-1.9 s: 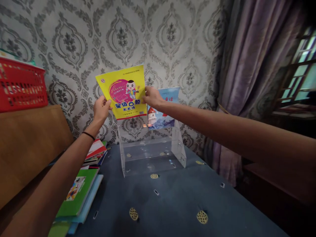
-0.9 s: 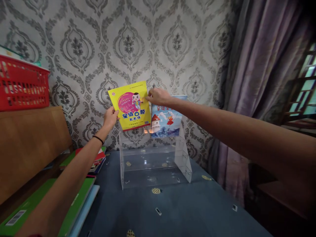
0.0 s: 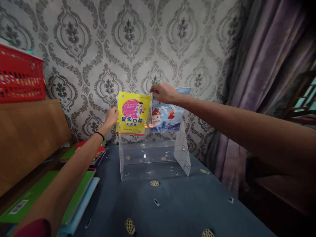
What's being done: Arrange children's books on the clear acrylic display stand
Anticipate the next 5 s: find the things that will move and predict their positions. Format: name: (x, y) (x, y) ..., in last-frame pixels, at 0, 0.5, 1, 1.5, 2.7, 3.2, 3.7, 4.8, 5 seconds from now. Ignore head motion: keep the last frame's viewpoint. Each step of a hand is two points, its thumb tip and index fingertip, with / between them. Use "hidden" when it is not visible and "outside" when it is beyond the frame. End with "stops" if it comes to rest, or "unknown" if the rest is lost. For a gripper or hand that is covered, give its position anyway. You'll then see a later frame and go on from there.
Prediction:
yellow children's math workbook: (128, 94) (127, 90) (127, 91) (128, 102) (128, 102) (124, 101) (126, 103) (133, 98) (135, 105)
right hand: (155, 94)/(149, 93) (151, 92)/(149, 93) (148, 89)/(149, 96) (151, 93)/(150, 97) (154, 94)/(153, 93) (153, 94)/(154, 96) unknown

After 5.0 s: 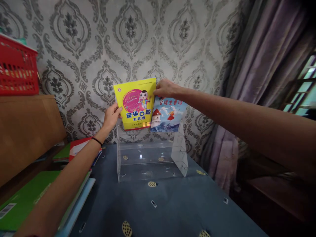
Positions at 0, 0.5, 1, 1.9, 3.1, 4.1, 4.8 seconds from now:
right hand: (153, 94)/(155, 97) (154, 94)/(154, 92) (156, 94)/(151, 88) (159, 94)/(155, 94) (155, 93)/(152, 92) (155, 91)/(152, 91) (155, 91)/(150, 86)

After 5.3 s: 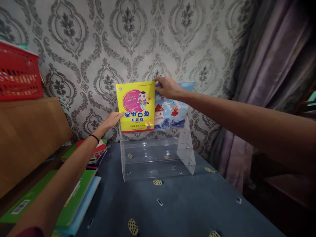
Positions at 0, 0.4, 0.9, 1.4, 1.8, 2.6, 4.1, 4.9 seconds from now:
left hand: (127, 113)/(126, 119) (126, 113)/(127, 118) (129, 120)/(130, 119) (127, 115)/(127, 114) (128, 115)/(129, 113) (128, 114)/(126, 112) (128, 116)/(128, 113) (125, 102)/(116, 97)
right hand: (156, 88)/(151, 83) (155, 88)/(150, 83) (153, 89)/(151, 83) (154, 89)/(153, 78) (158, 92)/(155, 84) (165, 98)/(156, 88) (168, 99)/(159, 92) (170, 101)/(160, 95)

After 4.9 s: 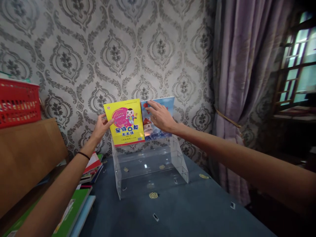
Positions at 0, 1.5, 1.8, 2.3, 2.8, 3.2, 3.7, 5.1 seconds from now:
red-bordered picture puzzle book: (92, 163) (92, 163) (92, 163) (82, 159) (69, 153) (77, 187) outside outside
right hand: (152, 115)/(144, 110) outside (126, 236)/outside (125, 234)/outside (124, 235)/outside (127, 211)/(122, 205) (137, 204)/(133, 202) (141, 214)/(141, 197)

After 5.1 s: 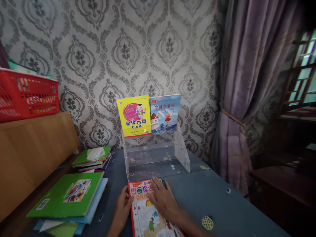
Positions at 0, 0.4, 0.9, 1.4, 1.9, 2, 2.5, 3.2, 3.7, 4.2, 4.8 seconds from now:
red-bordered picture puzzle book: (152, 211) (149, 236) stops
left hand: (132, 194)/(130, 186) (145, 197)/(147, 186) (139, 196)/(133, 184) (138, 197)/(134, 185) (150, 227)/(144, 204) (151, 233)/(145, 208) (134, 213)/(131, 197) (124, 208)/(122, 197) (121, 210)/(122, 200) (122, 210)/(123, 199) (143, 198)/(146, 190)
right hand: (148, 193)/(148, 181) (150, 192)/(148, 181) (150, 193)/(151, 181) (158, 228)/(155, 205) (157, 234)/(156, 208) (157, 234)/(155, 208) (157, 233)/(156, 209) outside/(153, 225) (126, 210)/(119, 198) (145, 200)/(141, 190) (156, 190)/(148, 183)

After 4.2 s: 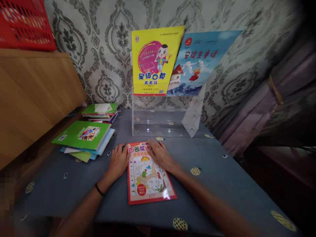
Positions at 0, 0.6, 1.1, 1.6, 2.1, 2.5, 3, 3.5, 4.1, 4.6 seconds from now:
left hand: (127, 152)/(128, 146) (146, 148)/(149, 143) (165, 194)/(174, 188) (156, 186)/(161, 176) (135, 165)/(139, 158) (134, 166)/(137, 158) (132, 153)/(130, 147) (136, 145)/(135, 145) (146, 155)/(146, 147) (152, 160)/(150, 148)
right hand: (148, 150)/(145, 142) (159, 145)/(152, 138) (157, 145)/(152, 139) (156, 149)/(151, 143) (125, 222)/(122, 194) (162, 203)/(158, 180) (157, 176)/(155, 162) (162, 156)/(152, 155) (160, 155)/(151, 154) (161, 156)/(150, 152)

